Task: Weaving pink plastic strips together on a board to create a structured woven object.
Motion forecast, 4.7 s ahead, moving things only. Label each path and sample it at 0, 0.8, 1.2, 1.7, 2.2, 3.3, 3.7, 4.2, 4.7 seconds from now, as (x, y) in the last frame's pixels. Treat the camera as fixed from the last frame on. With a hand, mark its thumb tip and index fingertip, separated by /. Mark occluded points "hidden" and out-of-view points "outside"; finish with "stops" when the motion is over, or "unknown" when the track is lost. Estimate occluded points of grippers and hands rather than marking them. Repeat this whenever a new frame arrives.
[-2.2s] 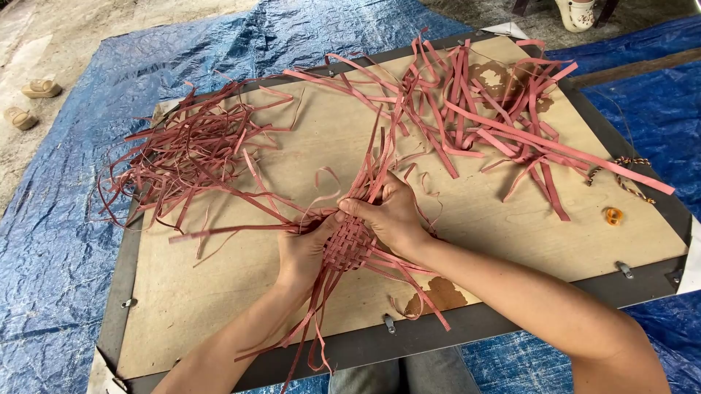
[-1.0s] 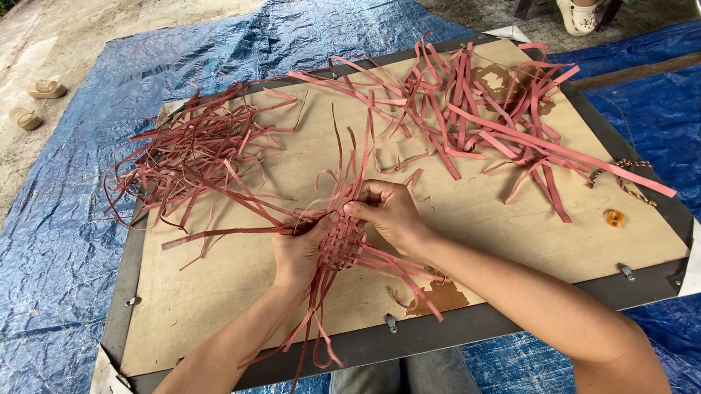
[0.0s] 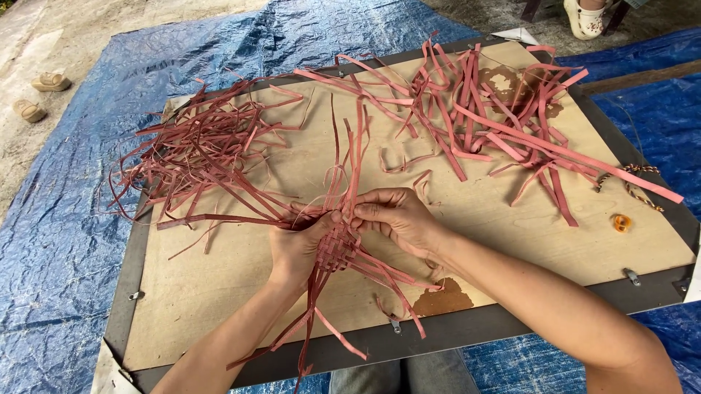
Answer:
right hand: (359, 211)/(353, 205) (341, 222)/(345, 209) (344, 220)/(348, 215) (350, 211)/(351, 209) (347, 210)/(348, 213) (345, 218)/(345, 211) (344, 216)/(347, 209) (345, 214)/(345, 209) (350, 217)/(340, 219)

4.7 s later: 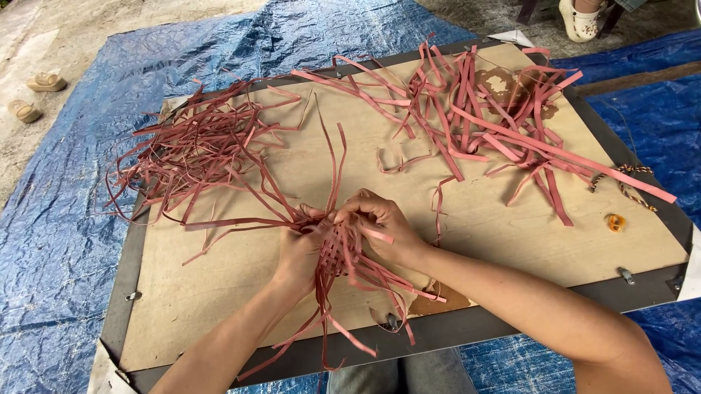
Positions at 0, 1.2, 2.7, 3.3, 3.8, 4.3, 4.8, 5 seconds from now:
right hand: (347, 216)/(338, 217) (341, 211)/(347, 208) stops

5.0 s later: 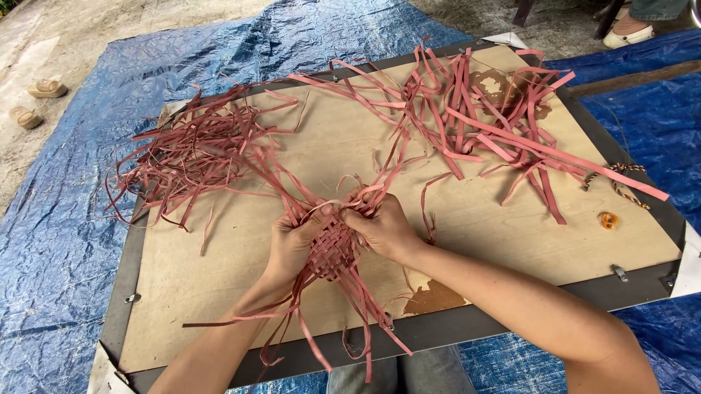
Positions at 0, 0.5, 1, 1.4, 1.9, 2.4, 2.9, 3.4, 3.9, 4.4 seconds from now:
pink woven strip piece: (333, 246) (332, 244) (327, 253) (328, 259) (331, 222) (327, 226) (321, 226) stops
left hand: (332, 209)/(329, 217) (326, 211)/(322, 219) (337, 220)/(332, 225) (344, 231)/(340, 231) (283, 184)/(324, 190) (336, 226)/(334, 210) (337, 223)/(325, 206) (339, 221)/(327, 216) (342, 227)/(324, 219) (342, 232)/(327, 211)
right hand: (345, 214)/(343, 208) (343, 213)/(343, 209) (354, 191)/(347, 187) (345, 238)/(340, 231) (359, 204)/(364, 203) (353, 211)/(359, 207) (341, 217)/(346, 209) (336, 214)/(339, 209) (335, 215)/(335, 209) (347, 210)/(343, 203)

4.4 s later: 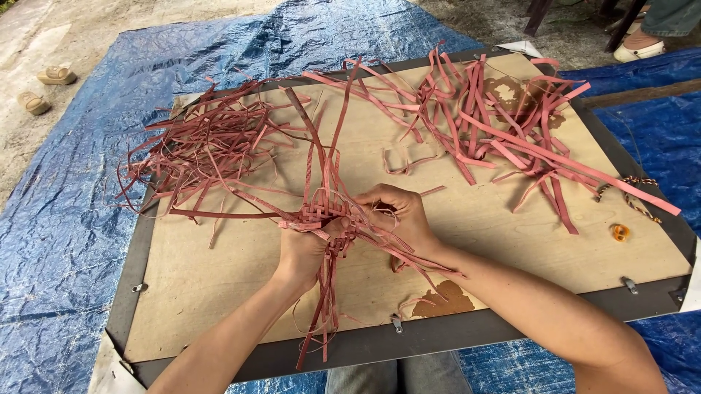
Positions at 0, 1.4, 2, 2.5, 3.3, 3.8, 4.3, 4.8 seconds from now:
left hand: (353, 230)/(339, 209) (344, 221)/(348, 220) (352, 239)/(354, 227) (342, 217)/(349, 210) (342, 229)/(345, 225) (334, 243)/(339, 222) (354, 241)/(340, 227) (345, 225)/(342, 224)
right hand: (360, 209)/(356, 201) (356, 213)/(361, 202) (361, 226)/(362, 215) (357, 210)/(361, 204) (357, 209)/(350, 209) (356, 209)/(347, 206) (362, 219)/(348, 216) (360, 212)/(347, 211)

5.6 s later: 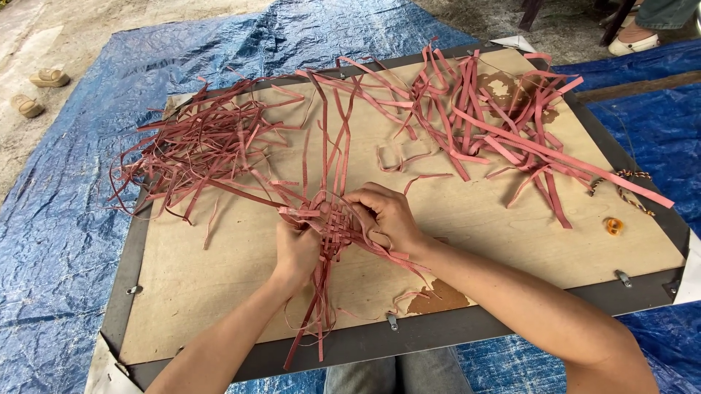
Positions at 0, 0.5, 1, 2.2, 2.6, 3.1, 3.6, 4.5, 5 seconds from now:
left hand: (324, 222)/(330, 231) (334, 210)/(331, 216) (338, 208)/(333, 221) (322, 201)/(315, 211) (323, 199)/(319, 228) (328, 205)/(325, 200) (320, 203)/(324, 202) (323, 206)/(328, 210) (327, 200)/(324, 219)
right hand: (353, 201)/(342, 204) (345, 204)/(335, 195) (350, 208)/(348, 204) (347, 206)/(344, 201) (338, 208)/(344, 204) (341, 211)/(331, 203) (338, 213)/(343, 211) (343, 204)/(340, 203) (334, 212)/(334, 199)

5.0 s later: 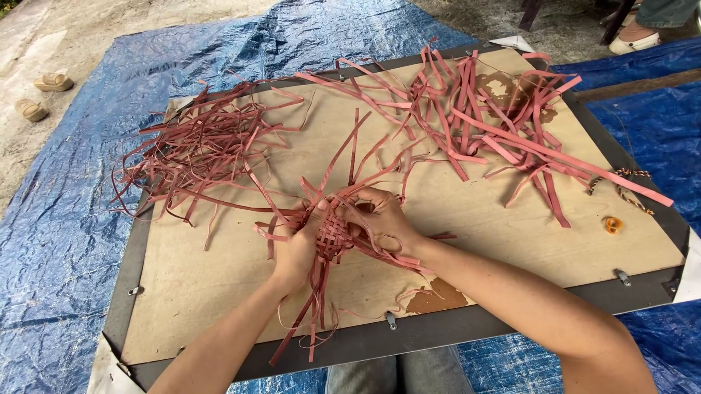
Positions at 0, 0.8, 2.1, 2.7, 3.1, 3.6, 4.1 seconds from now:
left hand: (326, 201)/(324, 220) (325, 212)/(320, 224) (325, 215)/(320, 212) (325, 211)/(328, 219) (328, 211)/(333, 210) (330, 217)/(328, 205) (320, 204)/(322, 210)
right hand: (334, 213)/(334, 200) (334, 226)/(330, 223) (333, 219)/(335, 205) (333, 209)/(334, 204) (336, 205)/(340, 205) stops

